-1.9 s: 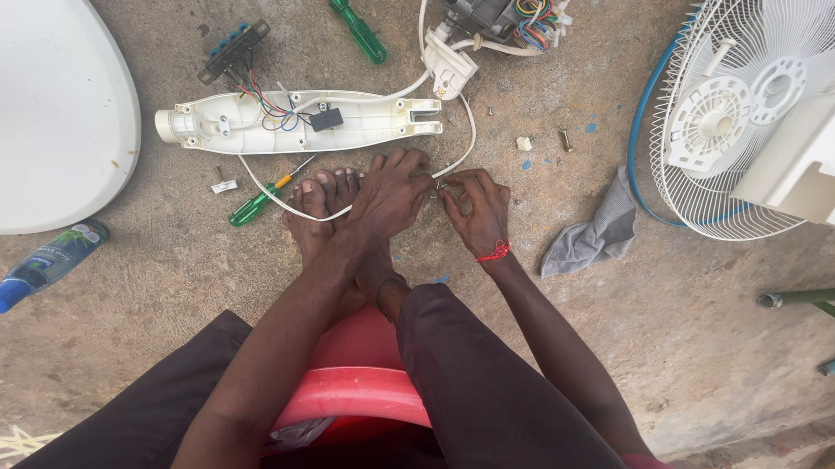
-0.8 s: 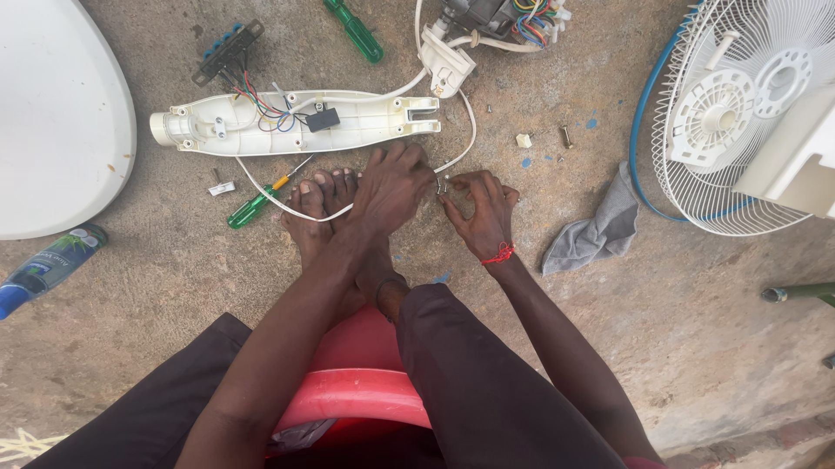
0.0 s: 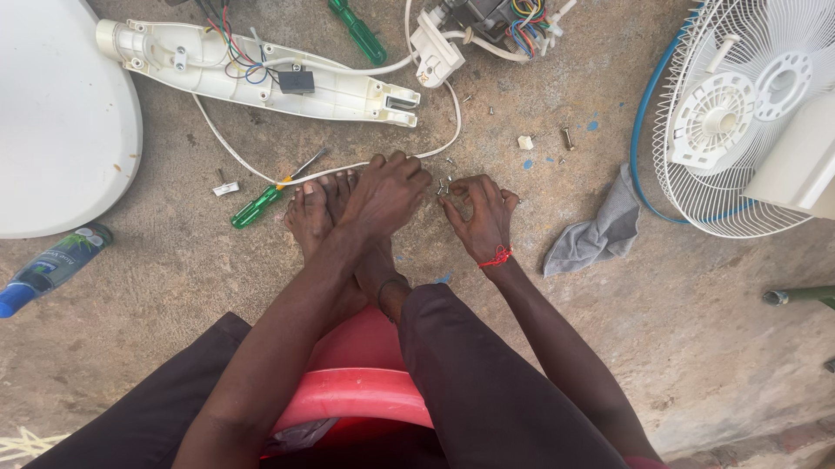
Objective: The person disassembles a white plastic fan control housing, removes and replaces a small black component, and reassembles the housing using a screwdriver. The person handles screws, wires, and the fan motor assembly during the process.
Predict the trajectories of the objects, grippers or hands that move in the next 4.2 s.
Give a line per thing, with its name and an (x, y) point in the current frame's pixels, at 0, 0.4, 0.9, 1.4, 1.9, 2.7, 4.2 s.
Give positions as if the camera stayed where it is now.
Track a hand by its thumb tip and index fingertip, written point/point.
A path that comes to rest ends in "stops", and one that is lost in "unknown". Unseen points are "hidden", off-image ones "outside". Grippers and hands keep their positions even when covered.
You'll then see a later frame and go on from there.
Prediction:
white housing half with wiring: (261, 76) (261, 76) (261, 76) (261, 76) (261, 76) (261, 76) (310, 132)
small metal screw: (442, 189) (445, 190) (449, 193) (401, 99) (331, 51) (348, 50) hidden
left hand: (424, 192)/(423, 182) (429, 199)/(435, 190) (436, 197)/(437, 186) (383, 113)/(379, 100) (315, 73)/(318, 60) (338, 68)/(342, 56) (226, 90)/outside
right hand: (440, 204)/(452, 190) (444, 200)/(450, 189) (451, 199)/(452, 190) (415, 115)/(424, 106) (345, 76)/(351, 63) (360, 72)/(361, 55) (344, 147)/(362, 136)

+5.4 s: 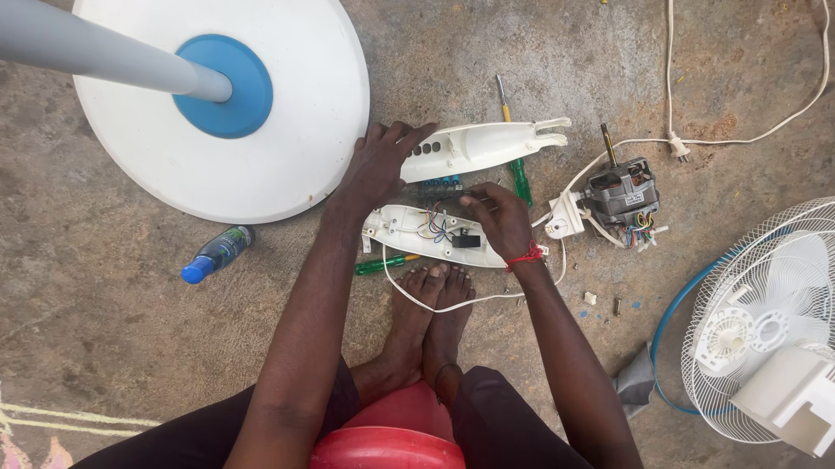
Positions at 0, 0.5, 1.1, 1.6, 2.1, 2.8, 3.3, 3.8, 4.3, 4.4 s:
white housing cover with button holes: (470, 149) (469, 147) (487, 162) (483, 170) (482, 169) (490, 166) (494, 166) (498, 164) (497, 174) (499, 178)
black switch block with blue buttons: (441, 191) (442, 191) (433, 186) (434, 182) (436, 179) (441, 173) (445, 173) (449, 175) stops
left hand: (401, 188)/(435, 125) (396, 175)/(419, 129) (400, 183)/(434, 153) (408, 191)/(434, 155) (410, 194)/(433, 159) (439, 188)/(435, 163) (439, 188)/(439, 162) (447, 191)/(446, 166) stops
right hand: (464, 205)/(470, 195) (470, 198)/(471, 196) (466, 193)/(463, 188) (466, 191)/(465, 188) (464, 187)/(467, 186) (468, 177)/(478, 178) (469, 184)/(475, 177) (467, 187)/(471, 177) (502, 186)/(503, 180) (525, 210)/(523, 207)

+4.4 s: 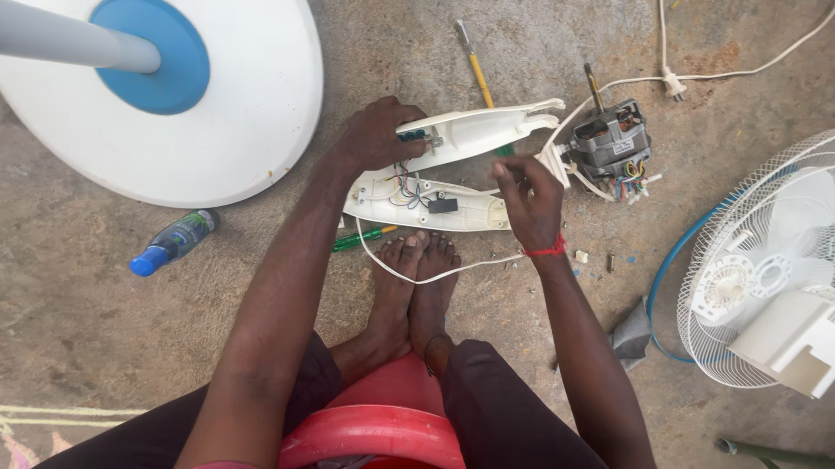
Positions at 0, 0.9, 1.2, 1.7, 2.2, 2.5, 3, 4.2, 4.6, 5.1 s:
small metal screw: hidden hidden hidden hidden (527, 258) (491, 193) hidden (428, 152) stops
right hand: (500, 168)/(498, 164) (494, 275)/(511, 258) (494, 274)/(508, 259) (510, 275)/(510, 269) (541, 249)/(532, 248) (509, 194)/(497, 199) (502, 181)/(494, 187) (434, 158)/(436, 153) (432, 156)/(437, 148) (430, 152)/(440, 149)

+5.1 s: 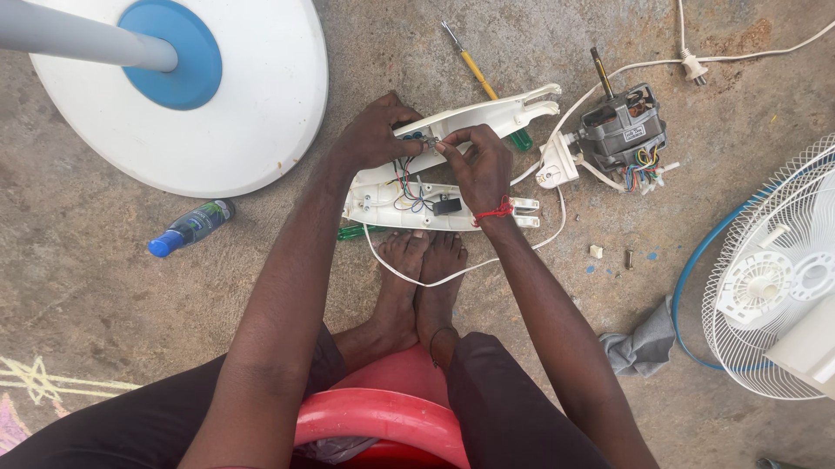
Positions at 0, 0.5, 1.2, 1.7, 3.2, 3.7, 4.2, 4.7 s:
white housing cover with button holes: (470, 124) (470, 120) (470, 120) (470, 121) (468, 120) (470, 122) (463, 110) (455, 87)
long yellow screwdriver with green handle: (485, 85) (485, 85) (485, 85) (485, 85) (485, 85) (485, 85) (471, 72) (529, 88)
small metal screw: (437, 143) (432, 142) (434, 142) (433, 140) hidden hidden (433, 129) (425, 118)
left hand: (422, 153)/(422, 125) (418, 153)/(422, 125) (420, 152)/(420, 125) (419, 153)/(421, 126) (419, 153)/(420, 127) (420, 152)/(421, 127) (422, 143)/(418, 122) (417, 132)/(410, 113)
right hand: (438, 147)/(449, 143) (432, 149)/(440, 144) (434, 149)/(447, 151) (433, 140)/(444, 149) (433, 144)/(444, 147) (432, 146)/(443, 155) (497, 129)/(514, 119) (534, 121)/(547, 119)

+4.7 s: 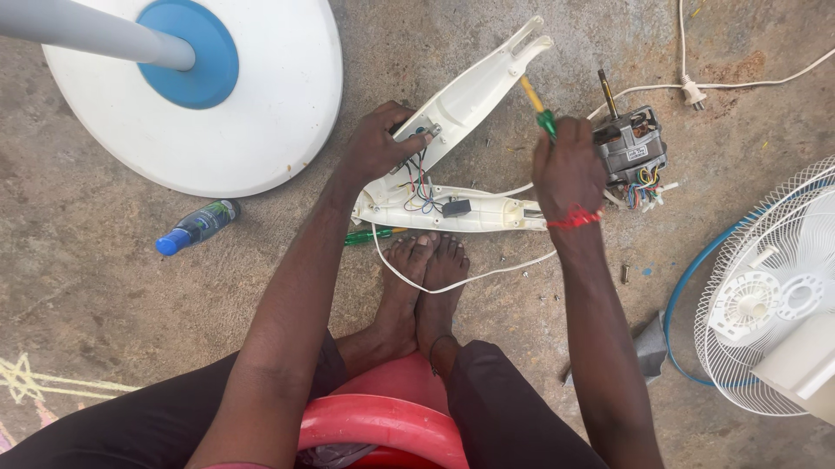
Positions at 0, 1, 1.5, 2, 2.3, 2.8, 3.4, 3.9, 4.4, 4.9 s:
long yellow screwdriver with green handle: (538, 104) (494, 194) (492, 187) (493, 186) (493, 181) (491, 181) (494, 178) (492, 178) (488, 174) (483, 179)
right hand: (543, 137)/(555, 135) (522, 231)/(529, 209) (518, 223)/(525, 202) (517, 215)/(523, 199) (512, 210)/(522, 195) (502, 204)/(521, 202) (507, 203)/(532, 214) (502, 202)/(526, 209) (499, 196)/(524, 196) (493, 196)/(520, 192)

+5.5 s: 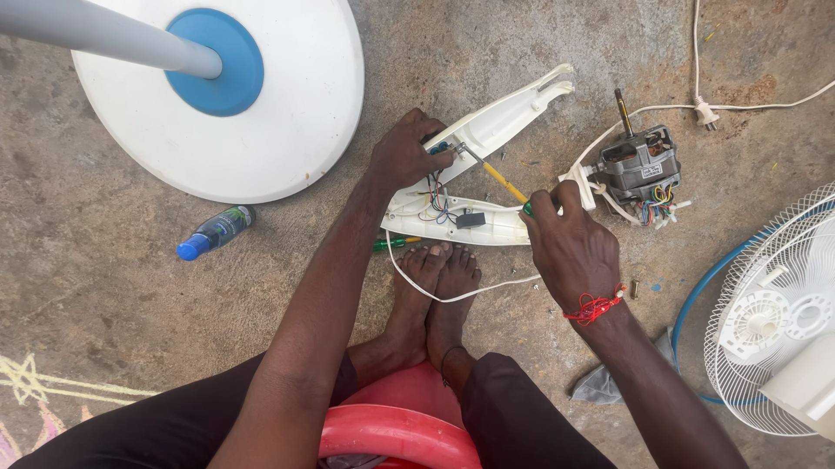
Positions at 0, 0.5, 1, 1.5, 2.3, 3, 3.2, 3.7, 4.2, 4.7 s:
right hand: (521, 216)/(541, 211) (518, 217)/(538, 212) (520, 217)/(541, 212) (520, 216)/(540, 211) (512, 216)/(527, 205) (504, 206)/(534, 209) (503, 204)/(535, 209) (514, 203)/(542, 211) (518, 199)/(538, 195) (530, 203)/(532, 194)

